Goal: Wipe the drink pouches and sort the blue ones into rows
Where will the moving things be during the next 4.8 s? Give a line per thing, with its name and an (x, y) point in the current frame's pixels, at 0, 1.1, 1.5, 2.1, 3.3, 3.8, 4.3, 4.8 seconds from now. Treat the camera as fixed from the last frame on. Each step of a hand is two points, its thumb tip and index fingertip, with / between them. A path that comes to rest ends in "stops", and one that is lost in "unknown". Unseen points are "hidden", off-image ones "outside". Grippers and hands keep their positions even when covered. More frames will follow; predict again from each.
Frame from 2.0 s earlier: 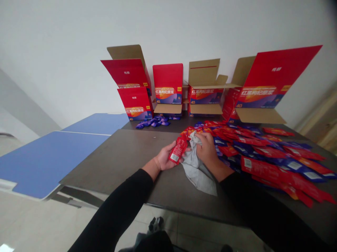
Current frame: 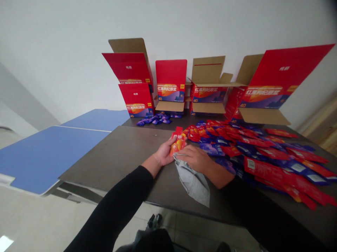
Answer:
red drink pouch: (178, 143) (177, 146) (177, 155) (180, 154) (197, 126) hidden hidden hidden
left hand: (177, 138)/(184, 137) (175, 137)/(186, 145) (175, 136)/(185, 151) (184, 155)/(189, 149) (201, 121)/(199, 125) unknown
right hand: (183, 158)/(175, 158) (183, 157)/(174, 157) (186, 153)/(176, 149) (195, 145)/(190, 138) (185, 158)/(181, 155) (187, 159)/(182, 155) (190, 161)/(182, 156) (191, 161)/(183, 156)

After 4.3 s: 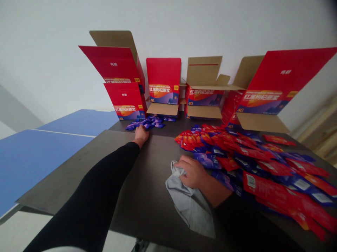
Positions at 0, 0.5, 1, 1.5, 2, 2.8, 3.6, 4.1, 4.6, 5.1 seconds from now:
light gray cloth: (189, 202) (188, 202) (189, 203) (188, 200) (187, 200) (185, 199) (188, 189) (182, 194) (179, 203) (184, 196)
blue drink pouch: (144, 126) (146, 125) (145, 126) (157, 148) (162, 150) (171, 153) (174, 158) (168, 154) (170, 162) (171, 164)
left hand: (148, 132)/(145, 128) (149, 128)/(148, 126) (145, 130)/(147, 128) (150, 154)/(153, 151) (166, 156)/(160, 145) (166, 151)/(175, 152) (171, 169)/(182, 150) (167, 147)/(176, 152) (175, 153)/(176, 162) (175, 153)/(179, 164)
right hand: (183, 174)/(174, 169) (184, 175)/(175, 169) (182, 174)/(174, 167) (181, 171)/(174, 166) (179, 170)/(174, 165) (180, 165)/(169, 162) (191, 156)/(182, 145) (182, 162)/(172, 156) (174, 165)/(165, 159) (189, 155)/(184, 142)

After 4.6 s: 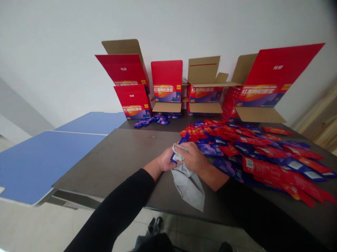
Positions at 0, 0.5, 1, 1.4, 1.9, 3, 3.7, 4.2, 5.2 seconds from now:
light gray cloth: (187, 184) (191, 180) (190, 175) (190, 183) (193, 181) (187, 187) (188, 183) (188, 184) (187, 185)
blue drink pouch: (177, 151) (178, 152) (172, 142) (175, 144) (178, 154) (175, 157) (170, 145) (173, 135) hidden
left hand: (182, 144)/(183, 151) (181, 144)/(185, 153) (173, 141)/(175, 137) (171, 135)/(182, 138) (180, 142)/(187, 147) (174, 137)/(185, 151) (172, 141)/(177, 138) (175, 131)/(176, 131) (173, 126)/(173, 130)
right hand: (181, 154)/(173, 149) (194, 145)/(188, 134) (196, 143)/(191, 134) (182, 157)/(173, 158) (192, 148)/(182, 141) (185, 155)/(174, 149) (187, 154)/(180, 147) (182, 162)/(176, 159) (183, 163)/(176, 159)

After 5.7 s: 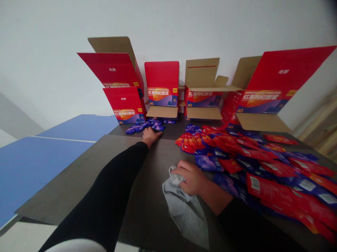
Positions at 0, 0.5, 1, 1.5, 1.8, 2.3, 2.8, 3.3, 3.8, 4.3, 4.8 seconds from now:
light gray cloth: (185, 210) (183, 208) (183, 206) (184, 209) (183, 208) (183, 205) (182, 203) (185, 211) (189, 204) (188, 194) (180, 215)
blue drink pouch: (157, 127) (159, 127) (161, 129) (165, 137) (166, 143) (166, 143) (163, 143) (169, 158) (175, 167) (172, 161) (170, 174)
left hand: (162, 133)/(152, 129) (165, 130)/(155, 127) (166, 130)/(161, 126) (166, 141)/(169, 136) (167, 151)/(168, 146) (171, 148)/(159, 138) (162, 148)/(159, 142) (164, 153)/(176, 157) (172, 157)/(180, 162) (169, 155)/(179, 158) (176, 159)/(176, 169)
right hand: (182, 181)/(171, 175) (183, 182)/(172, 176) (183, 183)/(172, 175) (181, 180)/(171, 174) (181, 179)/(171, 173) (180, 177)/(170, 171) (180, 174)/(172, 166) (177, 175)/(166, 174) (187, 164)/(176, 156) (193, 159)/(185, 149) (177, 174)/(165, 171)

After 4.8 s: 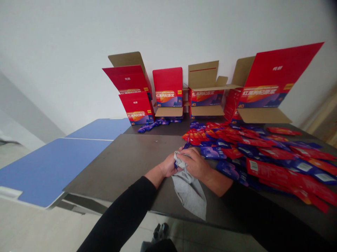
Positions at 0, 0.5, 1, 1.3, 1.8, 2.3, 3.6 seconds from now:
light gray cloth: (189, 191) (193, 184) (190, 184) (191, 189) (192, 187) (198, 183) (196, 185)
blue drink pouch: (179, 161) (179, 156) (168, 145) (174, 150) (179, 160) stops
left hand: (183, 148)/(184, 157) (182, 150)/(184, 158) (171, 142)/(170, 141) (175, 143)/(180, 144) (180, 144)/(189, 153) (177, 143)/(189, 154) (184, 155)/(186, 153)
right hand: (184, 160)/(174, 157) (195, 149)/(189, 140) (187, 158)/(180, 148) (184, 162)/(174, 161) (188, 155)/(178, 149) (195, 150)/(186, 142) (191, 152)/(182, 144)

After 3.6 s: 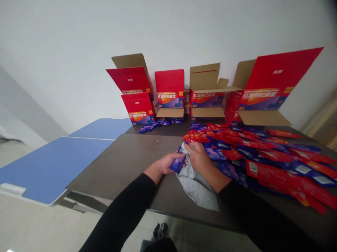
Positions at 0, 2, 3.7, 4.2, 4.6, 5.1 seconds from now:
light gray cloth: (196, 185) (194, 186) (192, 180) (196, 186) (196, 186) (196, 182)
blue drink pouch: hidden hidden (169, 123) (173, 129) (178, 136) (176, 146)
left hand: (185, 155)/(187, 154) (180, 131)/(180, 131) (171, 125)/(167, 123) unknown
right hand: (191, 153)/(183, 145) (189, 157)/(182, 151) (192, 159)/(185, 152) (192, 157)/(185, 152) (191, 156)/(185, 151) (192, 155)/(186, 148)

